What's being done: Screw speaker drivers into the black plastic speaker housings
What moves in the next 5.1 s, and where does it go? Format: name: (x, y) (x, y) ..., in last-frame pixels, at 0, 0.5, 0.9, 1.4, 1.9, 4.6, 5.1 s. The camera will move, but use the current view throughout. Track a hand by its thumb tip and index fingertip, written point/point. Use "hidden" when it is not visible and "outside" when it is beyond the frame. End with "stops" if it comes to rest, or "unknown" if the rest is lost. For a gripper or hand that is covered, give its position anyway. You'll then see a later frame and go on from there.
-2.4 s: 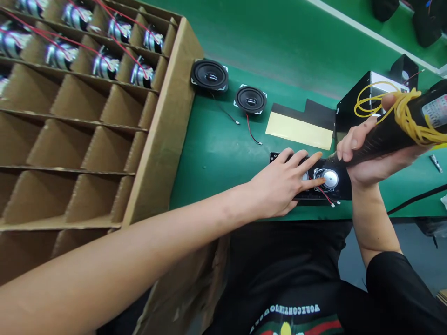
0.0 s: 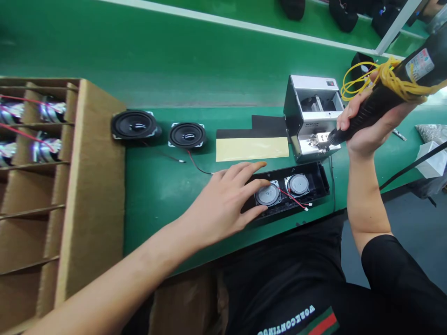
black electric screwdriver with yellow cord: (388, 95) (356, 106) (328, 116) (288, 130) (282, 129) hidden hidden

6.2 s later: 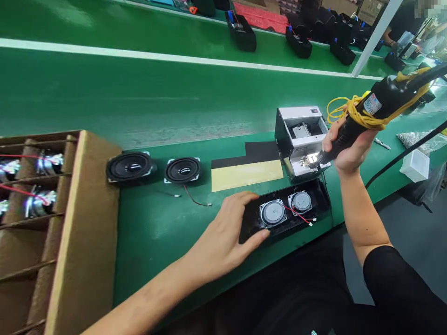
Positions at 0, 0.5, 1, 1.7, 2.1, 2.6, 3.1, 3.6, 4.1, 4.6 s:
black electric screwdriver with yellow cord: (367, 116) (362, 133) (271, 166) (255, 166) (261, 166) (263, 166) (372, 140) (360, 113) (363, 115) (360, 115)
black housing with two speaker drivers: (283, 212) (283, 212) (283, 212) (283, 212) (283, 212) (283, 212) (277, 217) (272, 212) stops
left hand: (263, 228)/(259, 200) (271, 218)/(260, 189) (279, 223)/(264, 200) (281, 223)/(263, 200) (278, 223)/(263, 201) (275, 224)/(264, 198) (241, 205)/(244, 207) (285, 241)/(294, 213) (285, 239)/(293, 210) (283, 236)/(293, 210)
right hand: (375, 127)/(339, 129) (385, 138)/(345, 132) (293, 143)/(238, 140) (254, 185)/(258, 191) (261, 196)/(259, 192) (263, 194)/(253, 191) (411, 121)/(364, 114) (375, 115)/(339, 131) (387, 114)/(342, 132) (370, 118)/(340, 131)

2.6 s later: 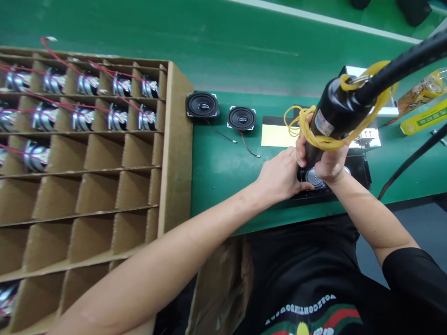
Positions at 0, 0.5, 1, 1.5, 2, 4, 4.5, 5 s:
black electric screwdriver with yellow cord: (330, 121) outside outside outside outside hidden (415, 152) (414, 154)
black housing with two speaker drivers: (323, 177) (315, 181) (316, 174) stops
left hand: (309, 187)/(303, 161) (285, 161)/(284, 164) (322, 202)/(333, 181) (317, 202)/(329, 179) (316, 199)/(328, 179) (315, 196)/(332, 178) stops
right hand: (331, 147)/(307, 147) outside outside/(422, 99) outside/(424, 101) outside/(420, 101) unknown

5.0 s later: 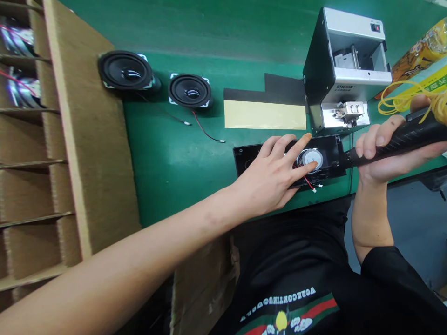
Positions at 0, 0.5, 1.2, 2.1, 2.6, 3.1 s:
black electric screwdriver with yellow cord: (409, 135) (406, 137) (405, 169) outside hidden hidden
left hand: (296, 185)/(314, 164) (296, 185)/(314, 165) (297, 185)/(315, 165) (329, 171)/(330, 164) (339, 178)/(331, 182) (340, 180)/(332, 184)
right hand: outside/(380, 119) outside/(387, 131) (435, 199)/(388, 139) outside/(443, 185) unknown

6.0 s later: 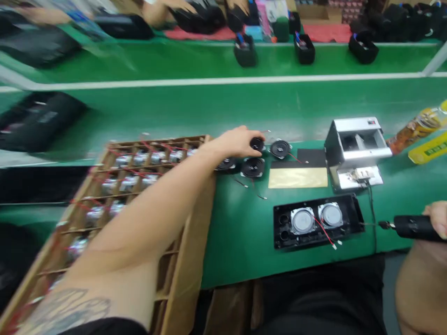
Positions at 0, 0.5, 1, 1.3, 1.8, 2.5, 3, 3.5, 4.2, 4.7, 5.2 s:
black electric screwdriver with yellow cord: hidden hidden (415, 214) (412, 214) (412, 211) (421, 241) (427, 197) (433, 151) (392, 241) (350, 248) (348, 236)
left hand: (261, 158)/(260, 140) (294, 176)/(296, 159) (315, 238)/(334, 214) (316, 236)/(334, 214) (316, 236)/(334, 214) (320, 236)/(334, 215) (319, 233)/(331, 212) (320, 237)/(332, 210) (313, 237)/(331, 208) (314, 238)/(334, 207) (315, 240)/(334, 207)

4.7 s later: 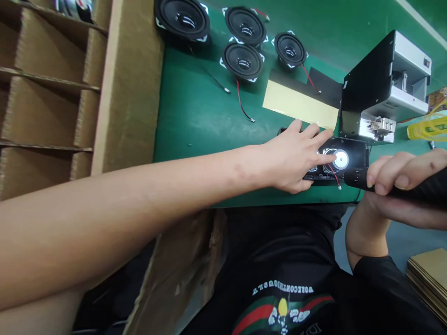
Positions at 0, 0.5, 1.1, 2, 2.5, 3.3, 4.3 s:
black electric screwdriver with yellow cord: (409, 184) (400, 175) (403, 175) outside outside outside outside
left hand: (307, 182)/(334, 158) (308, 184)/(335, 158) (310, 183)/(334, 160) (304, 181)/(328, 159) (304, 179)/(326, 158) stops
right hand: outside/(413, 196) (446, 193)/(388, 180) outside/(381, 173) unknown

